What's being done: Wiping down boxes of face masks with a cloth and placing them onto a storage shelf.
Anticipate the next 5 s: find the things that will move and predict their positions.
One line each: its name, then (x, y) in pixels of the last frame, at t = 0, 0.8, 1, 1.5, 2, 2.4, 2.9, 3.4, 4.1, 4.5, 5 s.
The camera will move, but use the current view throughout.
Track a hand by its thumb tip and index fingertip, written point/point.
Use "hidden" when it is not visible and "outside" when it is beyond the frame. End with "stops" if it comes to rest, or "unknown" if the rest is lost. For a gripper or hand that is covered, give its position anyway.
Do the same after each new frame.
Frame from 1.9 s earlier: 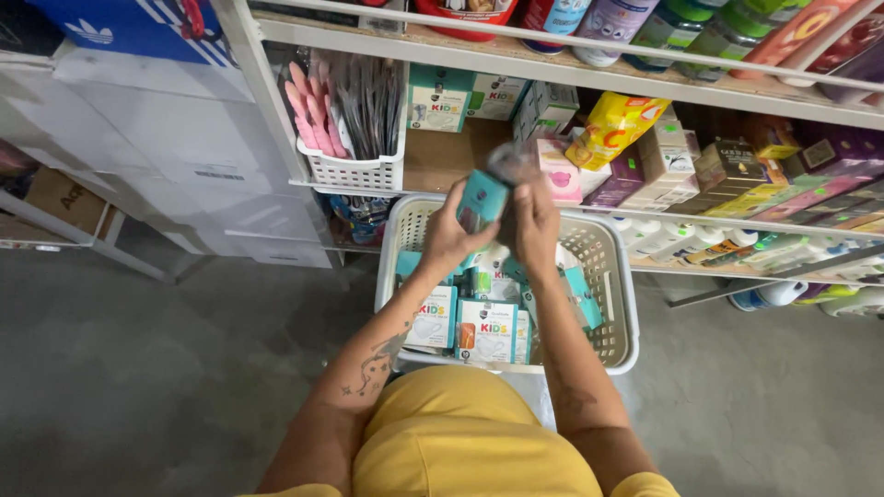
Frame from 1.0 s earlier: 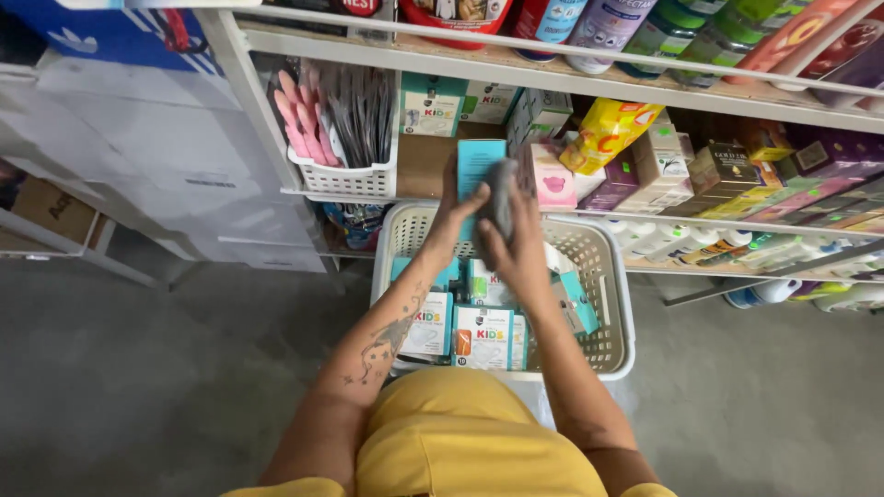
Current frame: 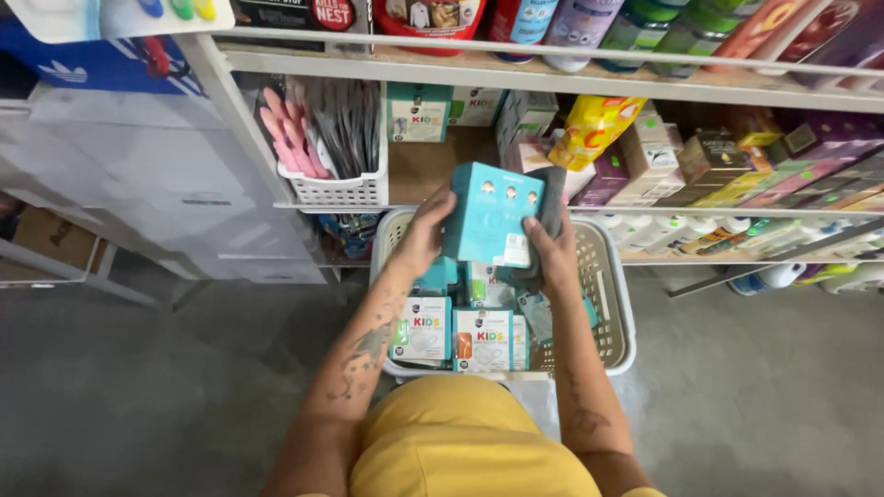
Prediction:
grey cleaning cloth: (547, 207) (487, 181) (526, 215) (520, 302) (514, 198) (481, 170) (458, 150) (455, 152) (446, 304) (469, 269) (490, 213)
teal and white kids mask box with green mask picture: (493, 215) (456, 211) (471, 233) (503, 252) (468, 188) (441, 141) (420, 128) (418, 126) (430, 147) stops
teal and white kids mask box with orange mask picture: (482, 340) (482, 340) (482, 340) (482, 340) (482, 340) (482, 340) (482, 340) (482, 340) (482, 340) (464, 310) (474, 244)
left hand: (455, 186)/(464, 174) (482, 233)/(459, 187) (456, 206)/(443, 172) (479, 200)/(475, 192) (446, 219)/(417, 168) (428, 165)/(403, 161) (402, 137)/(403, 155) (396, 128)/(395, 154) (415, 338)/(408, 295) (467, 313)/(439, 264) (477, 262)/(464, 220)
right hand: (516, 217)/(541, 189) (485, 212)/(481, 186) (527, 204)/(519, 195) (516, 244)/(503, 238) (481, 208)/(498, 178) (456, 170)/(463, 159) (431, 160)/(447, 148) (436, 152)/(449, 142) (441, 326)/(452, 305) (467, 297)/(471, 279) (481, 225)/(478, 213)

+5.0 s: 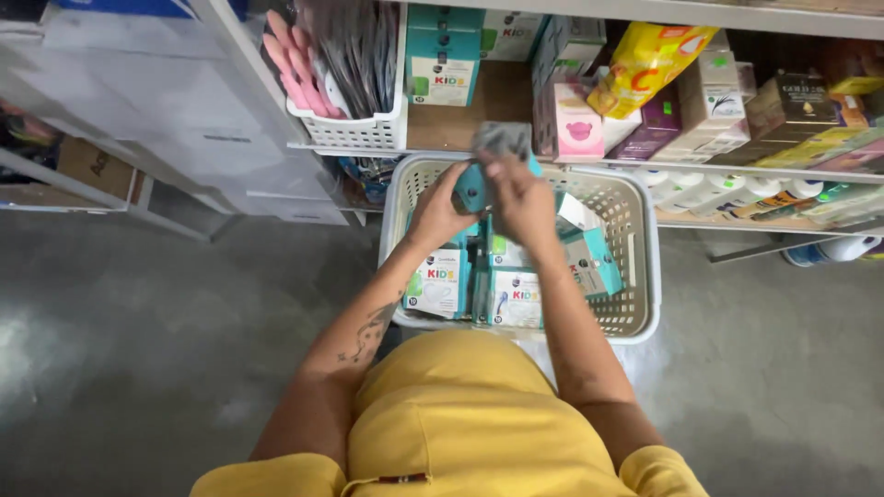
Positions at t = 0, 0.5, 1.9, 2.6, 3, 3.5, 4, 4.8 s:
grey cleaning cloth: (501, 149) (560, 130) (532, 150) (535, 196) (549, 193) (546, 143) (540, 111) (538, 185)
teal and white kids mask box with orange mask picture: (483, 186) (496, 184) (492, 155) (499, 191) (509, 221) (497, 159) (487, 144) (493, 142)
left hand: (485, 207)/(473, 157) (498, 161)/(464, 123) (468, 103)/(455, 121) (511, 136)/(489, 138) (509, 168)/(518, 166) (510, 166)/(476, 137) (518, 171)/(480, 126) (498, 133)/(431, 113)
right hand: (490, 164)/(488, 150) (542, 138)/(545, 113) (521, 198)/(521, 164) (539, 150)/(536, 123) (528, 196)/(534, 146) (542, 146)/(551, 120) (515, 180)/(505, 130) (513, 177)/(547, 132)

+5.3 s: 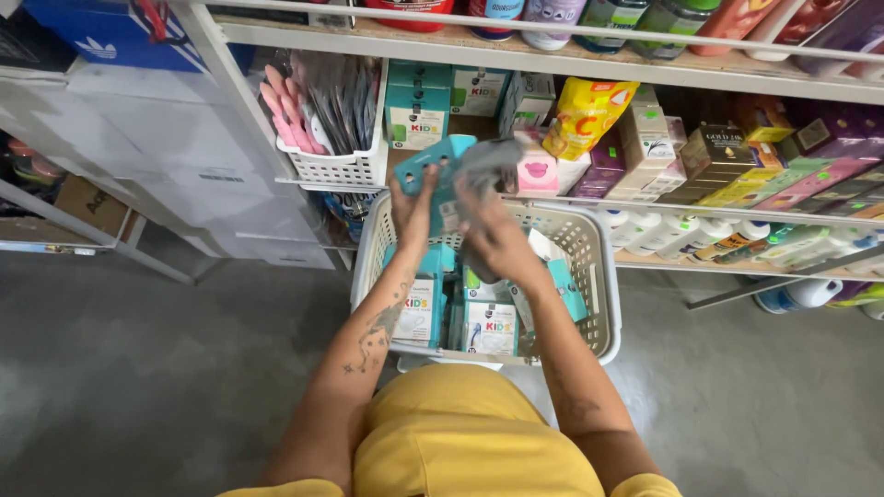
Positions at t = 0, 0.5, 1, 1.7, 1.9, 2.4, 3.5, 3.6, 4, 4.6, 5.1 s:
grey cleaning cloth: (483, 173) (496, 233) (492, 176) (534, 171) (494, 172) (516, 152) (500, 148) (518, 183) (522, 217) (533, 176) (455, 168)
teal and white kids mask box with orange mask picture: (437, 182) (470, 192) (448, 211) (480, 191) (473, 197) (455, 181) (463, 214) (473, 218) (460, 217) (472, 202) (451, 204)
left hand: (445, 163)/(416, 160) (451, 159)/(451, 169) (441, 178)/(459, 194) (482, 224)/(464, 170) (478, 222)/(467, 173) (452, 169)/(425, 154) (475, 192)/(456, 180) (484, 205)/(460, 180) (428, 176)/(455, 190) (474, 229)/(452, 181) (461, 232)/(450, 183)
right hand: (463, 225)/(459, 183) (489, 200)/(489, 184) (468, 202)/(473, 163) (519, 194)/(522, 182) (496, 188)/(494, 174) (493, 170)/(499, 148) (489, 195)/(500, 158) (520, 176)/(519, 161) (537, 178)/(529, 177) (560, 139)/(569, 129) (454, 165)/(465, 171)

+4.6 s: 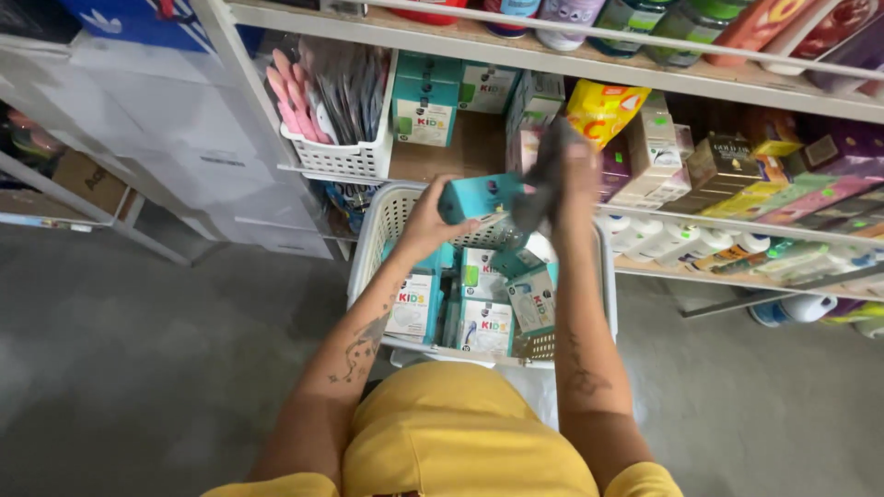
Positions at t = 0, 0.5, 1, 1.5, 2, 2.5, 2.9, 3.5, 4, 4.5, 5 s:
grey cleaning cloth: (544, 177) (465, 164) (462, 128) (500, 171) (517, 229) (502, 149) (475, 174) (465, 159) (468, 157) (448, 269) (454, 281)
teal and white kids mask box with orange mask picture: (482, 200) (461, 201) (453, 165) (444, 142) (467, 177) (450, 133) (434, 143) (429, 125) (430, 137) stops
left hand: (482, 227)/(461, 177) (468, 229)/(460, 179) (445, 143)/(422, 140) (390, 116)/(406, 143) (440, 136)/(438, 136) (438, 140)/(421, 142) (432, 145)/(417, 148) (418, 114)/(410, 136) (433, 148)/(417, 157) (432, 284)/(417, 262) (436, 294)/(431, 264)
right hand: (575, 140)/(583, 130) (465, 161)/(475, 168) (436, 183)/(449, 146) (474, 193)/(503, 175) (499, 194)/(512, 177) (475, 163)/(493, 126) (453, 168)/(474, 147) (448, 153)/(471, 149) (458, 152)/(476, 156) (422, 279)/(444, 250) (435, 298)/(447, 265)

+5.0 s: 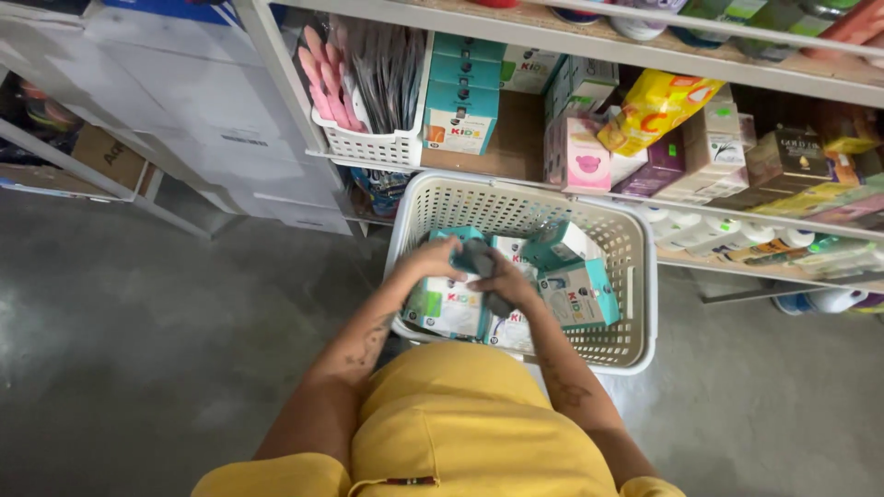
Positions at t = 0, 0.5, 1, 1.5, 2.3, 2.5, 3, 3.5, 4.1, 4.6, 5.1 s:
grey cleaning cloth: (483, 269) (545, 199) (541, 163) (528, 182) (501, 176) (489, 255) (550, 235) (594, 222) (552, 187) (569, 181) (598, 221)
teal and white kids mask box with green mask picture: (450, 297) (514, 222) (522, 233) (522, 220) (470, 260) (450, 243) (516, 232) (548, 215) (532, 221) (525, 193) (542, 197)
left hand: (464, 281)/(459, 249) (508, 244)/(491, 171) (530, 240)/(526, 186) (505, 187)/(481, 169) (481, 180)/(501, 201) (464, 169)/(474, 180) (525, 228)/(516, 174) (549, 271)/(540, 180) (540, 198)/(508, 191) (499, 161)/(518, 167) (547, 161)/(496, 157)
right hand: (463, 287)/(476, 251) (564, 200)/(563, 182) (538, 208)/(539, 182) (499, 231)/(504, 193) (511, 198)/(493, 174) (481, 229)/(498, 197) (553, 219)/(553, 216) (589, 222)/(597, 218) (519, 228)/(547, 181) (551, 222)/(560, 198) (569, 221)/(608, 176)

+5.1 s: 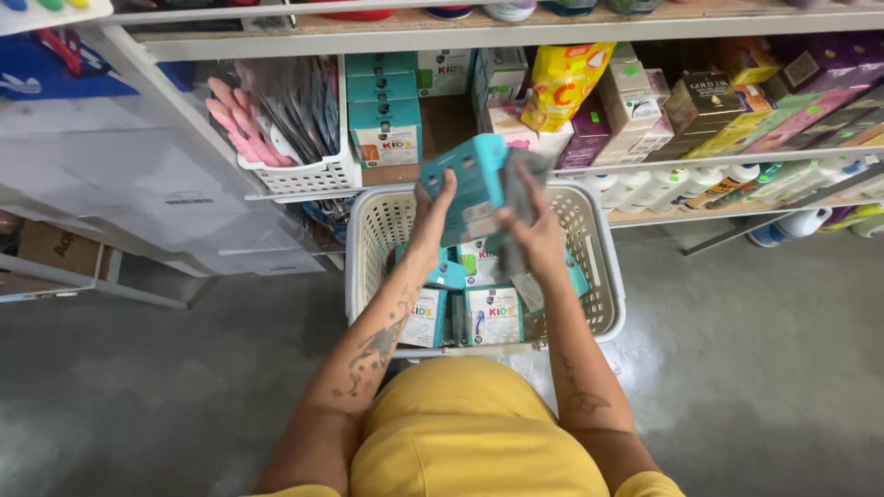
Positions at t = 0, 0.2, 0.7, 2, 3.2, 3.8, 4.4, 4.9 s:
grey cleaning cloth: (522, 200) (487, 199) (478, 202) (461, 187) (534, 183) (494, 213) (508, 205) (510, 227)
teal and white kids mask box with green mask picture: (466, 191) (450, 192) (433, 207) (491, 193) (471, 190) (468, 212) (459, 193) (459, 181)
left hand: (453, 154)/(419, 164) (441, 159)/(408, 151) (433, 187)/(439, 180) (470, 234)/(456, 183) (490, 215)/(447, 182) (493, 236)/(465, 188) (438, 179)/(423, 176) (408, 166)/(437, 167)
right hand: (495, 207)/(522, 158) (468, 220)/(478, 173) (469, 204)/(465, 169) (477, 202)/(483, 171) (559, 151)/(576, 143) (494, 174)/(504, 172) (495, 173)/(516, 143) (527, 194)/(546, 167)

